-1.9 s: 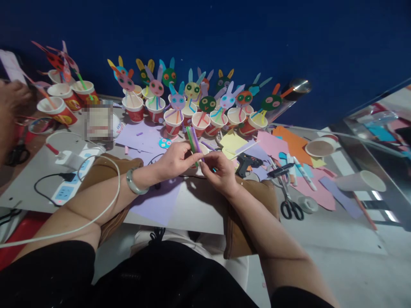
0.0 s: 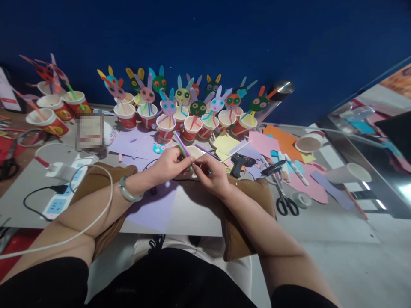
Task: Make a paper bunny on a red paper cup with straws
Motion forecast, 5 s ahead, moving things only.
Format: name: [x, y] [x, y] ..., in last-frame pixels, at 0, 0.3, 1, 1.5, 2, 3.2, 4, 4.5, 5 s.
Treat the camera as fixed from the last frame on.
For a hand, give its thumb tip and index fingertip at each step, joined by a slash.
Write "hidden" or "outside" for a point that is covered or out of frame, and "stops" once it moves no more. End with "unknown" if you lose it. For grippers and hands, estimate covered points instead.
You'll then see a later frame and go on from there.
green, purple and white straw bundle: [186, 152] [186, 153] [186, 153] [186, 154] [186, 155] [186, 159] [193, 157] [201, 152] [205, 152]
left hand: [198, 160]/[187, 166] [196, 160]/[187, 167] [198, 160]/[192, 166] [197, 160]/[190, 166] [197, 161]/[190, 167] [197, 170]/[187, 171] [203, 167]/[196, 171] [198, 165]/[196, 169] [199, 167]/[200, 169]
right hand: [194, 166]/[195, 166] [192, 165]/[195, 164] [195, 163]/[198, 166] [194, 163]/[197, 165] [195, 163]/[197, 165] [192, 170]/[199, 168] [195, 168]/[193, 154] [199, 165]/[195, 159] [199, 162]/[195, 158]

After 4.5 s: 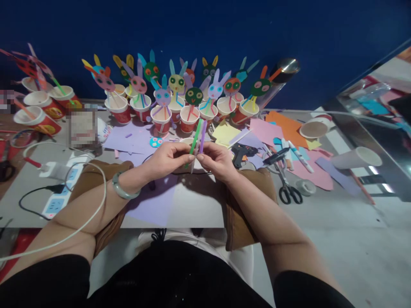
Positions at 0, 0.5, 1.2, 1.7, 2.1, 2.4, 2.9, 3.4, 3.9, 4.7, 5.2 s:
green, purple and white straw bundle: [198, 144] [202, 143] [211, 142] [205, 147] [204, 148] [204, 148] [204, 149] [209, 144] [211, 145] [210, 146] [208, 144]
left hand: [195, 158]/[193, 162] [197, 159]/[198, 162] [190, 160]/[196, 157] [189, 161]/[195, 163] [193, 161]/[193, 160] [193, 160]/[193, 156] [193, 161]/[195, 155] [203, 159]/[191, 161] [203, 155]/[193, 163] [198, 151]/[191, 158] [202, 155]/[189, 163]
right hand: [196, 157]/[192, 152] [196, 154]/[191, 150] [201, 147]/[202, 147] [197, 154]/[199, 156] [195, 161]/[198, 160] [193, 161]/[195, 161] [192, 166]/[195, 167] [196, 153]/[200, 157] [198, 152]/[195, 155] [195, 152]/[189, 149] [196, 152]/[199, 155]

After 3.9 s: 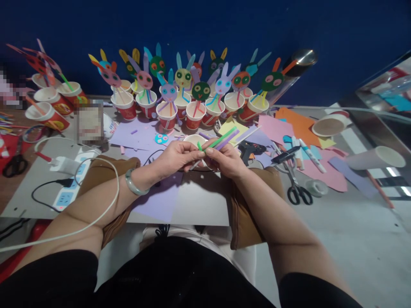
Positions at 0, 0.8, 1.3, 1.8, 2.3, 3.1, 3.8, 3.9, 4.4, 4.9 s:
green, purple and white straw bundle: [219, 142] [218, 143] [215, 141] [213, 141] [210, 141] [215, 145] [230, 135] [231, 135] [218, 142] [219, 144]
left hand: [211, 152]/[199, 160] [205, 148]/[197, 155] [210, 152]/[196, 160] [204, 154]/[192, 164] [198, 149]/[188, 164] [198, 150]/[192, 163] [195, 143]/[190, 124] [198, 147]/[192, 129] [199, 149]/[197, 152] [200, 157]/[198, 157]
right hand: [206, 149]/[202, 152] [203, 149]/[196, 146] [204, 149]/[206, 152] [201, 150]/[205, 154] [197, 154]/[201, 154] [198, 154]/[198, 154] [215, 135]/[216, 148] [215, 136]/[215, 148] [204, 148]/[203, 155] [205, 150]/[204, 154]

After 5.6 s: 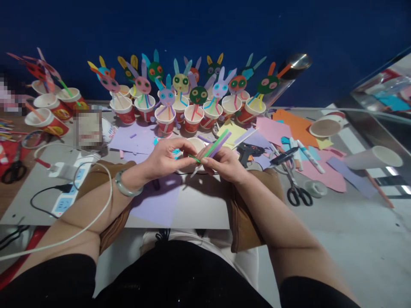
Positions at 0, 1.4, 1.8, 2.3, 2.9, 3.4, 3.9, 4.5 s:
green, purple and white straw bundle: [213, 148] [221, 142] [212, 149] [207, 151] [215, 144] [216, 143] [212, 141] [200, 149]
red paper cup with white inside: [194, 151] [192, 150] [195, 153] [198, 155] [201, 157] [199, 162] [198, 161] [199, 170]
left hand: [197, 159]/[195, 155] [196, 162]/[193, 139] [200, 166]/[199, 141] [204, 170]/[198, 145] [201, 170]/[203, 143] [200, 152]/[193, 148] [194, 149]/[189, 147] [193, 164]/[200, 155]
right hand: [201, 161]/[199, 162] [204, 148]/[203, 147] [199, 153]/[200, 152] [198, 156]/[195, 153] [200, 151]/[199, 150] [200, 150]/[198, 150] [200, 148]/[197, 149] [193, 160]/[197, 154]

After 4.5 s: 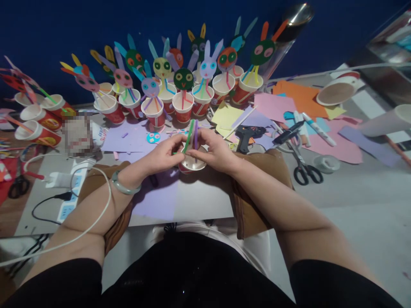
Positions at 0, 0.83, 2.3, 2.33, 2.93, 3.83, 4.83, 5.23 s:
green, purple and white straw bundle: [192, 139] [187, 138] [177, 143] [175, 142] [161, 135] [159, 131] [166, 129] [165, 132]
red paper cup with white inside: [193, 162] [191, 162] [190, 161] [189, 159] [181, 136] [175, 141] [177, 140] [176, 146]
left hand: [187, 156]/[193, 145] [181, 157]/[193, 142] [198, 154]/[189, 153] [196, 151]/[188, 150] [184, 136]/[180, 135] [183, 131]/[180, 129] [188, 134]/[184, 133] [185, 135]/[178, 132]
right hand: [185, 152]/[189, 145] [186, 150]/[196, 145] [186, 151]/[187, 147] [188, 147]/[188, 142] [188, 151]/[186, 124] [185, 153]/[179, 132] [193, 141]/[188, 140] [189, 142]/[193, 143]

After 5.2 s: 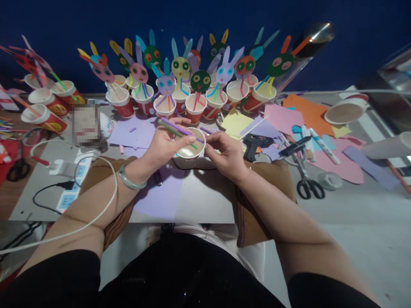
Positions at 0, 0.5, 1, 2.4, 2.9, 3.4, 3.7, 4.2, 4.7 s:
green, purple and white straw bundle: [179, 131] [182, 135] [186, 141] [188, 148] [195, 153] [199, 151] [199, 152] [202, 150] [203, 150]
red paper cup with white inside: [189, 147] [190, 150] [188, 159] [189, 164] [192, 169] stops
left hand: [199, 136]/[191, 133] [198, 141]/[191, 133] [194, 151]/[194, 147] [194, 153]/[194, 154] [200, 156]/[194, 165] [201, 161]/[198, 164] [188, 164]/[189, 164] [190, 159]/[189, 160] [195, 158]/[187, 159]
right hand: [202, 145]/[204, 145] [200, 152]/[206, 149] [195, 150]/[201, 149] [205, 154]/[200, 158] [192, 164]/[198, 165] [193, 162]/[191, 162] [193, 162]/[191, 162] [199, 159]/[196, 161] [199, 158]/[202, 163]

